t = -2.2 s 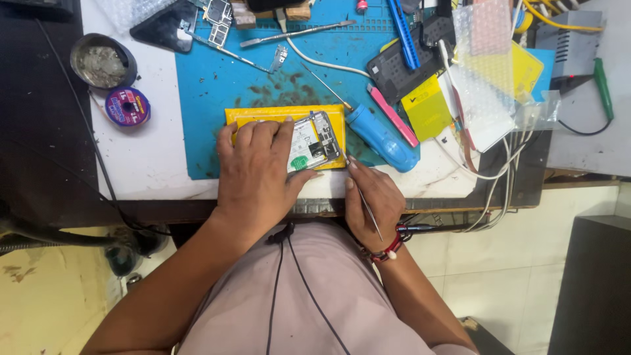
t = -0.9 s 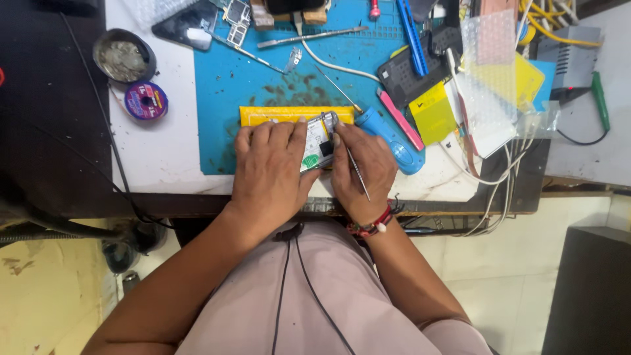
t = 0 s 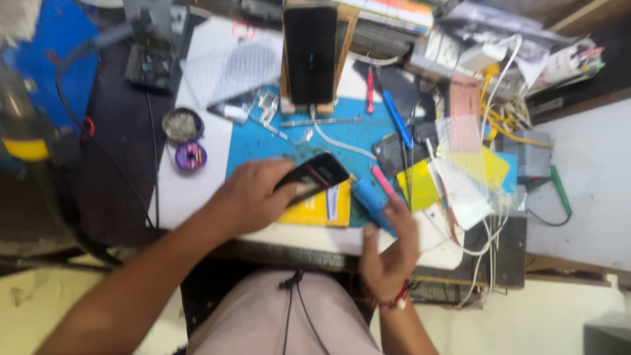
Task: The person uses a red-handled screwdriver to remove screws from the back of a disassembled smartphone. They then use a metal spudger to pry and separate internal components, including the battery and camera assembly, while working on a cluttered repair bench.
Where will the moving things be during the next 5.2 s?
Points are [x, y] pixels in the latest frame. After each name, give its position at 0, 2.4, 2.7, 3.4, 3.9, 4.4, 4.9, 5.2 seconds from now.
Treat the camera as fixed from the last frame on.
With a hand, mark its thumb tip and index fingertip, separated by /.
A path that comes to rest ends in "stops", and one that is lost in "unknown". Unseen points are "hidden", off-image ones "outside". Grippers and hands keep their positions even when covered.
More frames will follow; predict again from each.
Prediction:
opened smartphone with exposed battery: [308, 178] hidden [607, 231] [302, 216] [297, 225] stops
black phone midframe: hidden [431, 151] [431, 151] [431, 151] [428, 153] [454, 142] [314, 212] [308, 216]
left hand: [299, 194]/[293, 193] [334, 174]/[343, 141] [300, 236]/[303, 199] [301, 240]/[307, 227] [298, 272]/[301, 256] [303, 254]/[302, 227] [296, 241]/[312, 168] [290, 242]/[297, 167]

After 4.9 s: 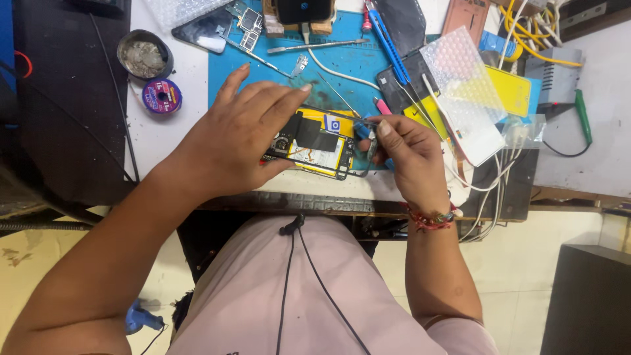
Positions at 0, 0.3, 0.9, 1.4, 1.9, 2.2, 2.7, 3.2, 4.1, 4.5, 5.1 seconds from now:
black phone midframe: [314, 133] [307, 137] [298, 136] [291, 134] [286, 133] [288, 134] [278, 129] stops
left hand: [293, 170]/[307, 87] [287, 171]/[289, 87] [278, 172]/[289, 90] [275, 166]/[288, 90] [267, 170]/[281, 92] [273, 171]/[285, 92] [272, 168]/[283, 117] [269, 172]/[270, 125] [264, 165]/[273, 139] [266, 162]/[270, 139] [257, 171]/[267, 138]
right hand: [383, 124]/[368, 123] [407, 116]/[404, 121] [286, 197]/[285, 159] [290, 193]/[296, 162] [287, 190]/[290, 153] [307, 147]/[314, 126] [306, 128]/[292, 120] [282, 150]/[320, 83] [287, 156]/[325, 78] [286, 154]/[324, 79] [286, 154]/[321, 82]

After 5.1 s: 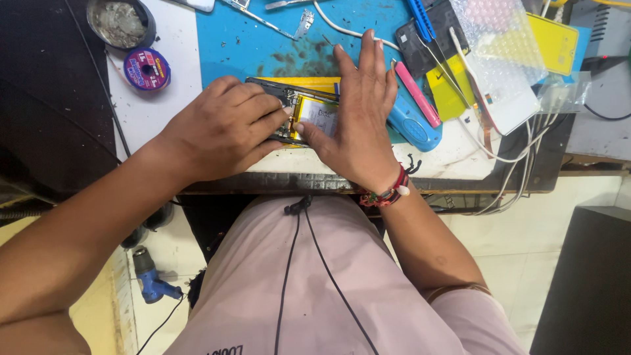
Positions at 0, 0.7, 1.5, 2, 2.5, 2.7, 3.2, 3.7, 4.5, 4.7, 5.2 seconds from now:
black phone midframe: [300, 110] [297, 110] [296, 114] [297, 113] [297, 113] [298, 113] [298, 115] [297, 115] [298, 116] [299, 116] [305, 123]
blue-handled screwdriver: [412, 120] [412, 120] [412, 120] [412, 120] [412, 120] [412, 120] [412, 120] [412, 120] [412, 120] [412, 120] [385, 104]
left hand: [274, 148]/[283, 113] [273, 139]/[282, 118] [276, 149]/[281, 118] [272, 144]/[275, 128] [282, 152]/[285, 122] [275, 151]/[282, 121] [278, 153]/[285, 125] [279, 153]/[282, 121] [275, 145]/[282, 122] [281, 150]/[281, 129] [280, 154]/[280, 68]
right hand: [302, 129]/[340, 47] [302, 129]/[341, 48] [298, 133]/[336, 52] [305, 122]/[344, 51] [299, 123]/[342, 51] [300, 125]/[343, 52] [298, 129]/[342, 63] [303, 139]/[348, 61] [303, 138]/[348, 61] [305, 135]/[349, 63] [379, 116]/[391, 89]

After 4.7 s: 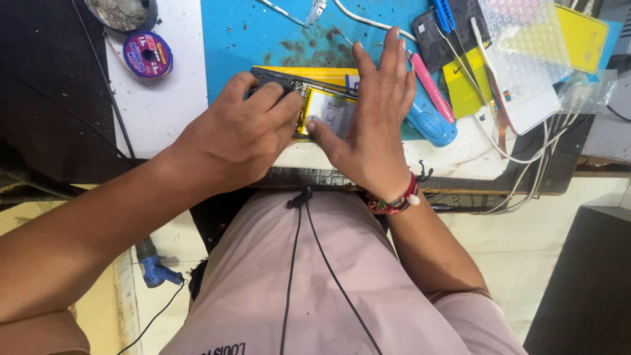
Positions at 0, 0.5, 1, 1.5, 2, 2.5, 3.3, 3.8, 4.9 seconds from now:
opened smartphone with exposed battery: [312, 106] [313, 112] [320, 113] [317, 119] [325, 120] [320, 113] [328, 90] [325, 97] [308, 104]
black phone midframe: [307, 103] [315, 109] [323, 111] [320, 119] [330, 104] [323, 111] [336, 79] [335, 97] [315, 93]
blue-handled screwdriver: [428, 115] [402, 92] [426, 89] stops
left hand: [287, 138]/[287, 116] [285, 143]/[288, 50] [294, 148]/[302, 46] [285, 151]/[283, 90] [286, 122]/[299, 105] [286, 119]/[299, 98] [285, 98]/[286, 74] [314, 105]/[327, 86] [250, 99]/[249, 80]
right hand: [312, 124]/[362, 46] [391, 105]/[405, 77] [359, 132]/[386, 95] [346, 156]/[362, 109] [359, 132]/[366, 110] [359, 119]/[354, 112] [381, 104]/[391, 84] [347, 98]/[356, 68] [363, 121]/[375, 100]

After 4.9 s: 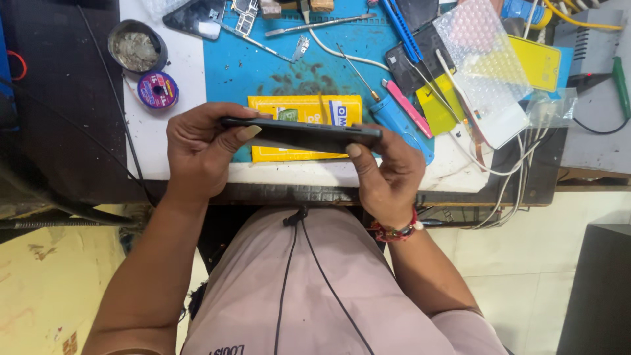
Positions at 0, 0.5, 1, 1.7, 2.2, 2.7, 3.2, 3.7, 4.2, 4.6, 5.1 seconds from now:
opened smartphone with exposed battery: [301, 134] [310, 138] [283, 137] [306, 136] stops
black phone midframe: [301, 125] [312, 135] [278, 131] [306, 135] stops
metal tweezers: [434, 92] [434, 92] [434, 92] [434, 92] [434, 92] [434, 92] [427, 76] hidden hidden hidden [432, 95]
blue-handled screwdriver: [400, 124] [400, 124] [400, 124] [400, 124] [402, 119] [496, 68] [480, 96] stops
red-handled screwdriver: hidden hidden hidden hidden hidden hidden hidden hidden hidden [391, 47] [254, 67]
left hand: [251, 132]/[250, 116] [328, 167]/[271, 88] [269, 145]/[286, 88] [311, 180]/[295, 135] [323, 169]/[319, 113] [324, 166]/[329, 129] [319, 168]/[320, 138] [287, 153]/[286, 136] [290, 155]/[293, 147] [287, 155]/[291, 145] [245, 133]/[221, 120]
right hand: [352, 148]/[362, 129] [322, 166]/[329, 140] [296, 203]/[314, 136] [333, 166]/[343, 119] [391, 126]/[408, 102] [489, 71]/[515, 44] [428, 82]/[431, 71] [385, 41]/[391, 33] unknown

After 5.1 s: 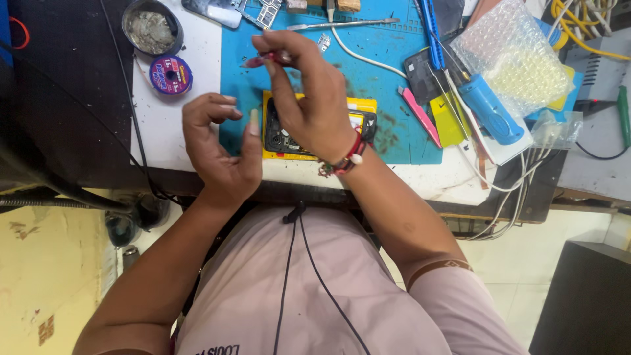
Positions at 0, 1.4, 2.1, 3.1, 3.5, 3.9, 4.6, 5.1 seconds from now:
opened smartphone with exposed battery: [317, 130] [317, 130] [317, 130] [296, 126] [296, 125] [297, 125] [315, 127] [315, 127]
black phone midframe: [286, 133] [286, 133] [286, 133] [290, 122] [291, 121] [291, 122] [309, 124] [309, 124]
red-handled screwdriver: [268, 59] [330, 115] [309, 127] [291, 92] [291, 88] [292, 90] [316, 87] [314, 96]
left hand: [252, 125]/[230, 110] [286, 132]/[283, 124] [286, 129]/[281, 123] [313, 143]/[254, 75] [314, 143]/[257, 74] [312, 142]/[257, 74] [292, 121]/[274, 95] [285, 121]/[279, 115]
right hand: [274, 62]/[273, 37] [337, 118]/[349, 90] [315, 130]/[323, 104] [293, 93]/[281, 66] [293, 91]/[282, 68] [293, 96]/[283, 68] [313, 86]/[320, 54] [311, 95]/[323, 59]

